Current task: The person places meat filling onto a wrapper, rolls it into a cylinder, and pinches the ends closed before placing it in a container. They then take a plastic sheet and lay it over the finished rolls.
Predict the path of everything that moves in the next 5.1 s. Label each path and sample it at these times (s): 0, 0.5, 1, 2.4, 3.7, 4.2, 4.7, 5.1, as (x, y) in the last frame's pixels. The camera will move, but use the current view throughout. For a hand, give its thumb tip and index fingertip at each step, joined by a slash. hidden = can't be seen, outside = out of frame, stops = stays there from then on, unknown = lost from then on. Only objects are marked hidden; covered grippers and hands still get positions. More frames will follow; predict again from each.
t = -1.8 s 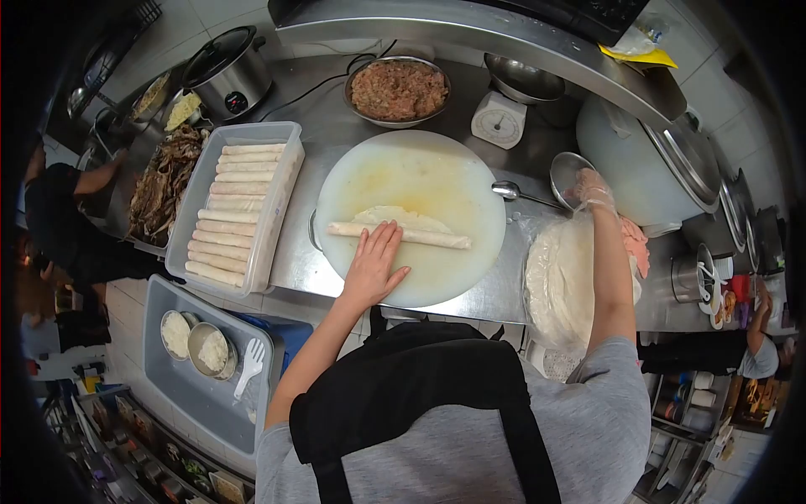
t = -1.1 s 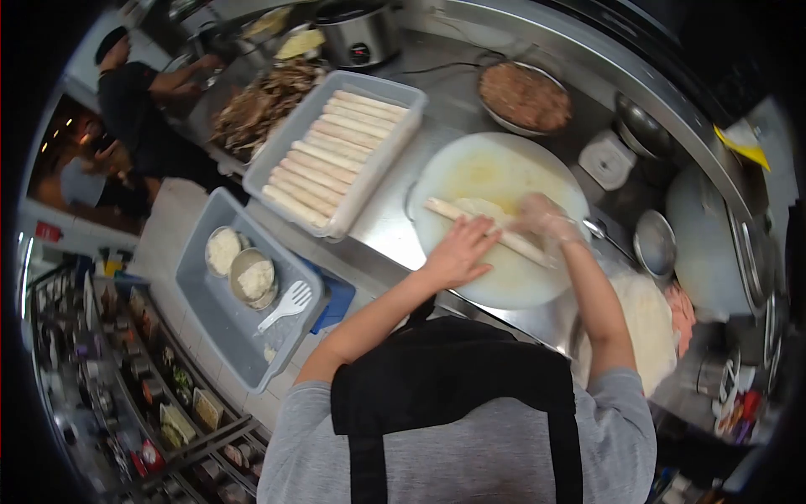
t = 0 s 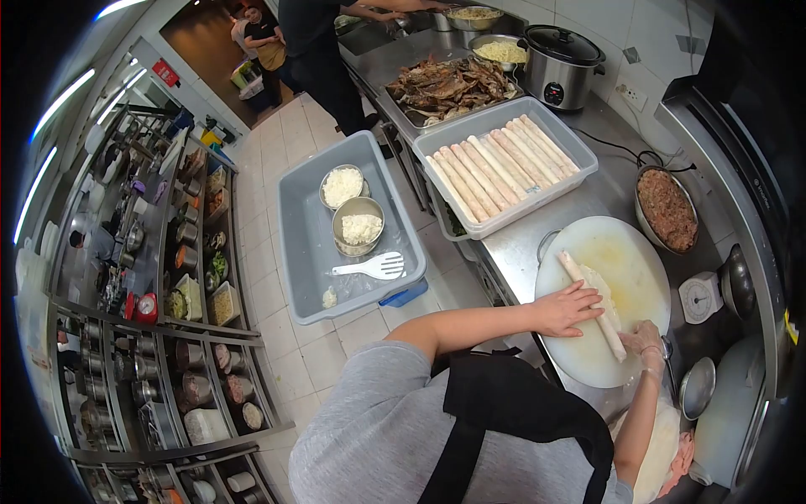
right hand: (616, 334)/(633, 331) (621, 338)/(638, 337) (705, 381)/(715, 388) (598, 296)/(612, 282) (598, 307)/(617, 295) (615, 338)/(634, 334) (618, 319)/(636, 317) (622, 311)/(629, 308)

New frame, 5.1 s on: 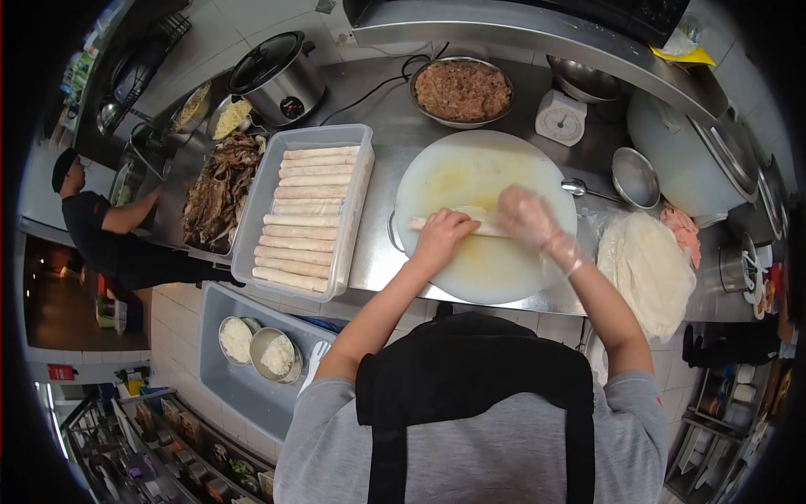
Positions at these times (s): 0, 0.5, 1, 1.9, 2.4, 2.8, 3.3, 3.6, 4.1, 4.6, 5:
long filled spring roll: (471, 226) (478, 209) (474, 229) (516, 166) (512, 214) (523, 205) (532, 177) (528, 211) (530, 199) (521, 217) (513, 213)
left hand: (463, 235)/(476, 223) (466, 217)/(477, 203) (496, 274)/(496, 230) (543, 175)/(530, 158) (551, 173)/(550, 166) (565, 172)/(549, 179) (560, 163)/(546, 108) (565, 176)/(556, 165) (554, 192)/(553, 188) (561, 196)/(550, 200) (551, 193)/(546, 194)
right hand: (505, 213)/(508, 203) (496, 215)/(495, 209) (518, 213)/(514, 196) (567, 223)/(570, 199) (526, 195)/(529, 161) (575, 195)/(548, 156) (517, 204)/(512, 187) (540, 207)/(526, 201) (538, 206)/(544, 175) (564, 215)/(547, 172) (550, 210)/(540, 182)

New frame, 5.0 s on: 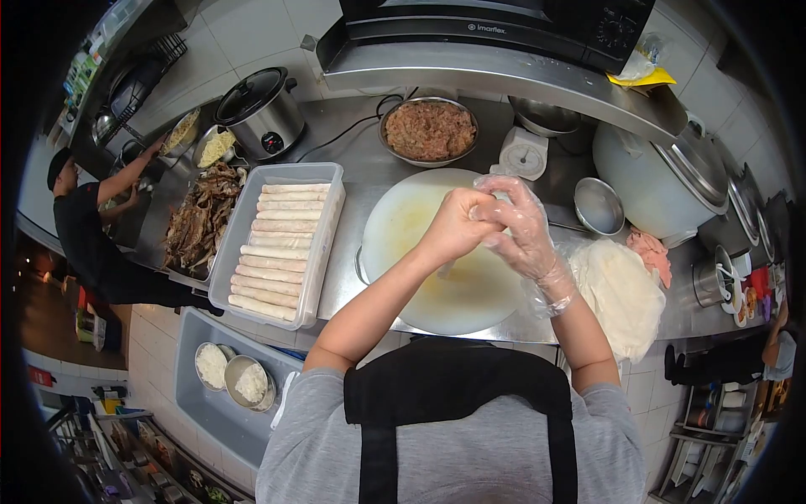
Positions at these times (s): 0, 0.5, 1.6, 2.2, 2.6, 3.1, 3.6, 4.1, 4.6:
long filled spring roll: (461, 246) (461, 249) (475, 239) (444, 221) (439, 237) (443, 246) (461, 241) (445, 245) (442, 245)
left hand: (501, 225)/(496, 226) (499, 228)/(502, 228) (407, 240)/(457, 249) (475, 208)/(476, 195) (473, 211)/(473, 204) (481, 222)/(466, 223) (484, 206)/(486, 165) (485, 216)/(471, 224) (483, 220)/(480, 225)
right hand: (491, 240)/(485, 215) (497, 240)/(478, 213) (519, 214)/(507, 201) (463, 244)/(453, 216) (451, 231)/(448, 204) (466, 237)/(458, 205) (459, 244)/(449, 244) (469, 241)/(464, 209) (489, 240)/(463, 202)

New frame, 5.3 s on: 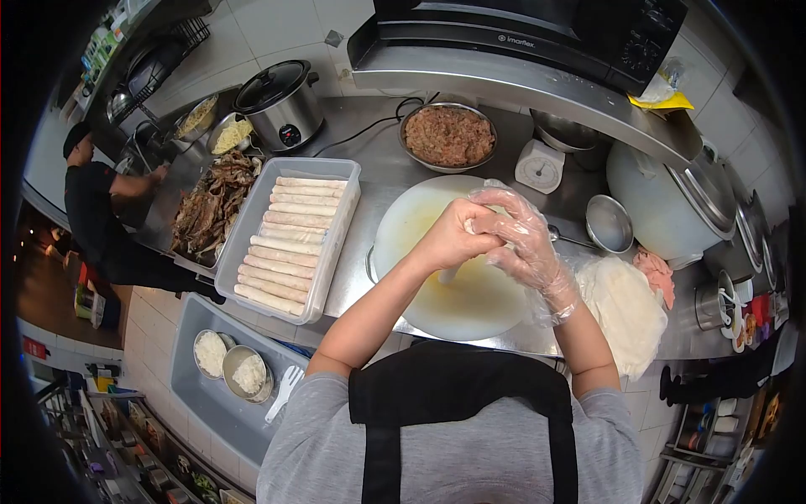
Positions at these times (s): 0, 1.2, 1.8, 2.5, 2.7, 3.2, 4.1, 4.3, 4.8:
long filled spring roll: (457, 256) (458, 251) (456, 252) (339, 242) (299, 233) (304, 235) hidden hidden hidden
left hand: (497, 241)/(498, 243) (487, 235)/(479, 233) (482, 240)/(480, 234) (231, 245)/(235, 209) (187, 311)/(183, 292) (195, 340)/(191, 326) (451, 254)/(462, 237) (530, 294)/(542, 285) (580, 328)/(585, 323)
right hand: (484, 258)/(474, 222) (461, 262)/(459, 221) (453, 275)/(456, 233) (352, 268)/(336, 240) (301, 246)/(296, 232) (299, 235)/(300, 230) (604, 317)/(615, 306) (613, 314)/(617, 311) (608, 337)/(616, 323)

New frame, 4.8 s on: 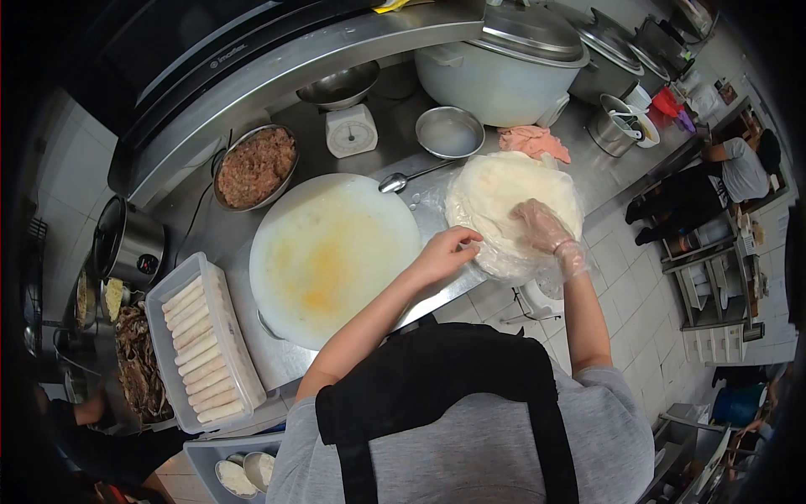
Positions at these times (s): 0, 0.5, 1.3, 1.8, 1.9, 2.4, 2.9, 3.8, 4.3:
thin round wrapper sheet: (516, 208) (558, 165) (344, 239) (320, 268) (328, 263) (320, 265) (310, 263) (292, 279) (294, 280)
left hand: (478, 249)/(481, 240) (502, 257)/(512, 234) (326, 244)/(328, 228) (301, 318)/(290, 303) (295, 309)/(284, 293) (294, 242)/(297, 224) (359, 315)/(351, 297) (264, 302)/(253, 293) (343, 300)/(338, 298)
right hand: (518, 234)/(516, 216) (583, 130)/(584, 124) (370, 171)/(367, 172) (374, 237)/(373, 205) (379, 235)/(376, 202) (380, 295)/(377, 284) (368, 230)/(364, 226) (353, 226)/(357, 220) (318, 223)/(320, 214)

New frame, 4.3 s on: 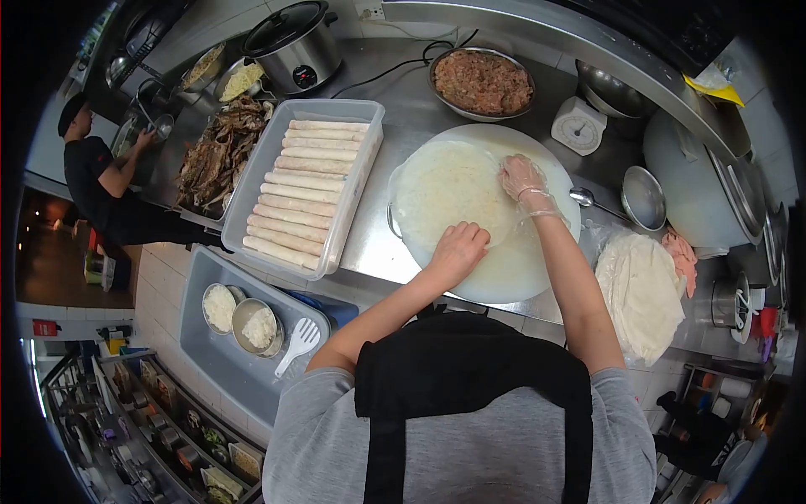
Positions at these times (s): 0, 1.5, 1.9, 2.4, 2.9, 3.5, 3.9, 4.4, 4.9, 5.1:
thin round wrapper sheet: (453, 199) (487, 214) stops
handful of ground meat filling: hidden hidden (501, 100) (516, 73) (559, 81) (618, 99) (618, 99) (631, 109) (643, 120) (522, 192)
left hand: (484, 251)/(483, 246) (460, 106)/(449, 103) (472, 114)/(459, 110) (474, 115)/(463, 113) (454, 134)/(449, 129) (414, 208)/(412, 194) (393, 224)/(394, 217) (408, 215)/(409, 208) (439, 245)/(440, 232) (452, 268)/(454, 250)
right hand: (502, 171)/(508, 166) (503, 75)/(510, 67) (479, 99)/(497, 88) (519, 53)/(509, 53) unknown

